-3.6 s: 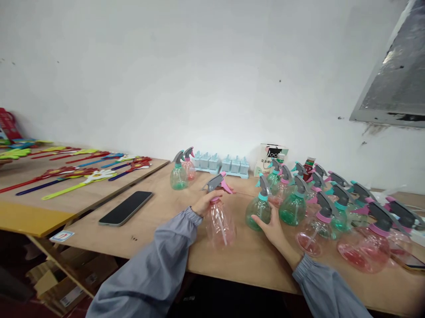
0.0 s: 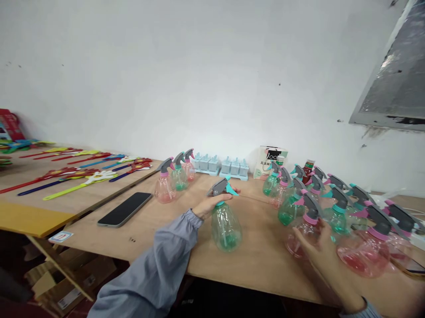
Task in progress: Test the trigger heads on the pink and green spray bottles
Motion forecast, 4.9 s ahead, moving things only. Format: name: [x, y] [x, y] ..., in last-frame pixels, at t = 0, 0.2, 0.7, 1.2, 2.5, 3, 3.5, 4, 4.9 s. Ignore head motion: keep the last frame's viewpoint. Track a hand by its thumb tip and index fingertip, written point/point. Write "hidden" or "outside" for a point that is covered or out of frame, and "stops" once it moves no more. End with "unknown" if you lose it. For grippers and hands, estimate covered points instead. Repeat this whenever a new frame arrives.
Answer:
green spray bottle: [226, 223] [223, 221] [220, 222] [218, 223] [200, 198] [202, 174] stops
pink spray bottle: [303, 234] [277, 224] [269, 218] [269, 218] [269, 218] [269, 218] [266, 217] [243, 220] [223, 220]
left hand: [234, 196]/[235, 189] [231, 190]/[232, 190] [225, 185]/[228, 191] [227, 188]/[227, 195] [205, 200]/[197, 186] [211, 167]/[205, 168] [218, 170]/[213, 164] [254, 206]/[250, 186] [237, 190]/[235, 193]
right hand: [293, 229]/[310, 217] [269, 219]/[281, 205] [262, 213]/[272, 202] [262, 214]/[273, 201] [261, 214]/[272, 202] [262, 215]/[271, 203] [260, 215]/[267, 201] [243, 226]/[247, 205] [288, 205]/[307, 197]

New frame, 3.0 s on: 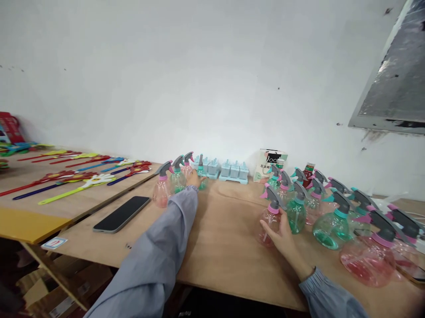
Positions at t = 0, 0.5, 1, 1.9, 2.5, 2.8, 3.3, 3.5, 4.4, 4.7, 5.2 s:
pink spray bottle: [270, 223] [266, 222] [242, 226] [222, 227] [219, 225] [219, 221] [188, 191] [191, 188] [194, 182] stops
green spray bottle: [296, 213] [296, 213] [296, 213] [292, 212] [293, 212] [293, 212] [287, 217] [285, 217] [254, 221] [238, 224] [225, 228]
left hand: [211, 170]/[204, 172] [217, 174]/[213, 168] [254, 211]/[250, 190] [237, 195]/[235, 197] [232, 187]/[232, 192] [230, 186]/[229, 193] [199, 173]/[197, 173] [198, 173]/[188, 167] [236, 203]/[232, 185] [254, 207]/[248, 193] [234, 196]/[234, 198]
right hand: [262, 220]/[272, 208] [261, 221]/[268, 206] [243, 232]/[247, 209] [289, 210]/[308, 201] unknown

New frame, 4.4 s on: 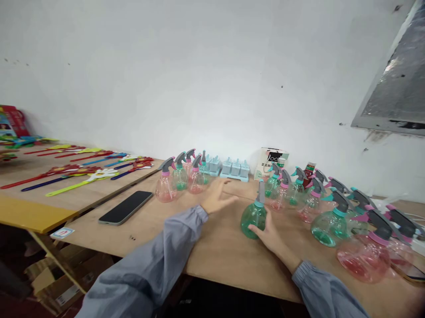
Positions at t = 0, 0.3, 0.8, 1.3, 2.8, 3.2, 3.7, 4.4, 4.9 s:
green spray bottle: [254, 217] [238, 220] [225, 222] [227, 224] [187, 189] stops
pink spray bottle: [280, 193] [280, 193] [283, 194] [282, 195] [264, 208] [247, 217] [230, 218] [231, 221] [227, 227]
green spray bottle: [272, 185] [272, 185] [272, 185] [272, 185] [272, 185] [272, 185] [272, 185] [272, 209] [272, 211]
left hand: [236, 199]/[233, 182] [255, 204]/[249, 190] [236, 192]/[235, 194] [236, 195]/[236, 197] [194, 172]/[180, 163] [247, 204]/[237, 178] [239, 204]/[239, 186] [234, 189]/[234, 192] [241, 194]/[238, 197]
right hand: [249, 223]/[259, 204] [238, 230]/[246, 204] [281, 194]/[295, 190] [273, 198]/[289, 193] [260, 212]/[270, 201] [240, 223]/[250, 210] [267, 183]/[280, 181] [267, 211]/[280, 202] [266, 213]/[278, 204]

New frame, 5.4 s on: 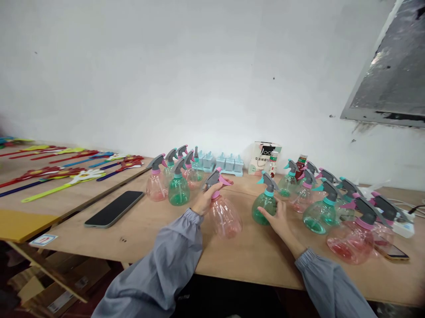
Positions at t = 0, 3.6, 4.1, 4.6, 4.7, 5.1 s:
pink spray bottle: [224, 213] [213, 163] stops
green spray bottle: [264, 205] [218, 219] [216, 216] [208, 202] [208, 203] [210, 190]
pink spray bottle: [352, 238] [288, 220] [267, 203] stops
left hand: [224, 182]/[226, 183] [228, 189]/[228, 191] [224, 184]/[223, 193] [219, 181]/[212, 175] [218, 182]/[210, 172] [215, 188]/[207, 180]
right hand: [260, 206]/[271, 197] [283, 217]/[294, 203] [263, 202]/[273, 190] stops

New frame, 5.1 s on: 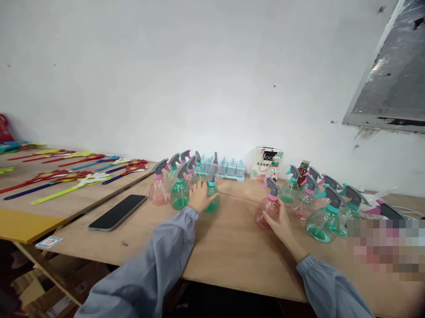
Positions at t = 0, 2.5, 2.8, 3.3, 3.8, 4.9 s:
green spray bottle: [211, 195] [217, 176] stops
pink spray bottle: [269, 209] [221, 224] [209, 213] [207, 191] stops
green spray bottle: [325, 222] [273, 216] [274, 216] [274, 217] [272, 216] [231, 217]
left hand: [217, 193]/[209, 185] [231, 194]/[229, 198] [222, 185]/[220, 188] [213, 174]/[208, 172] unknown
right hand: [264, 211]/[275, 197] [276, 208]/[281, 203] [276, 209]/[281, 202] [276, 210]/[280, 202] [272, 212]/[277, 203] unknown

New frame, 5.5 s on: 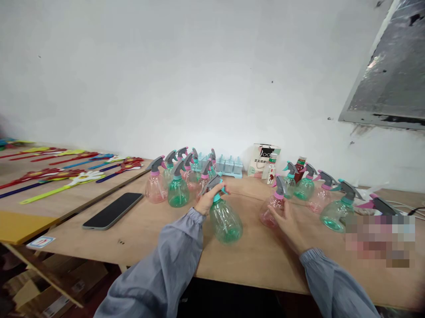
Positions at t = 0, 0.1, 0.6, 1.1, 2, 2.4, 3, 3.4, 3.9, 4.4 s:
green spray bottle: [226, 217] [224, 219] [224, 221] [222, 218] [189, 211] [193, 208] [232, 177] [232, 173] [230, 170] [230, 170]
pink spray bottle: [274, 208] [275, 207] [273, 207] [273, 207] [274, 208] [273, 208] [273, 209] [270, 210] [231, 219] [222, 219]
left hand: [225, 182]/[225, 186] [224, 181]/[224, 187] [227, 183]/[228, 190] [225, 183]/[227, 186] [196, 185]/[190, 179] [201, 202]/[191, 190] [240, 175]/[232, 168] [241, 170]/[237, 164] [243, 198]/[240, 185] [235, 195]/[235, 188]
right hand: [269, 206]/[276, 194] [269, 206]/[276, 195] [269, 206]/[275, 195] [270, 206]/[276, 193] [269, 206]/[276, 193] [269, 206]/[276, 194] [269, 206]/[274, 195] [266, 208]/[271, 194] [238, 219]/[242, 198] unknown

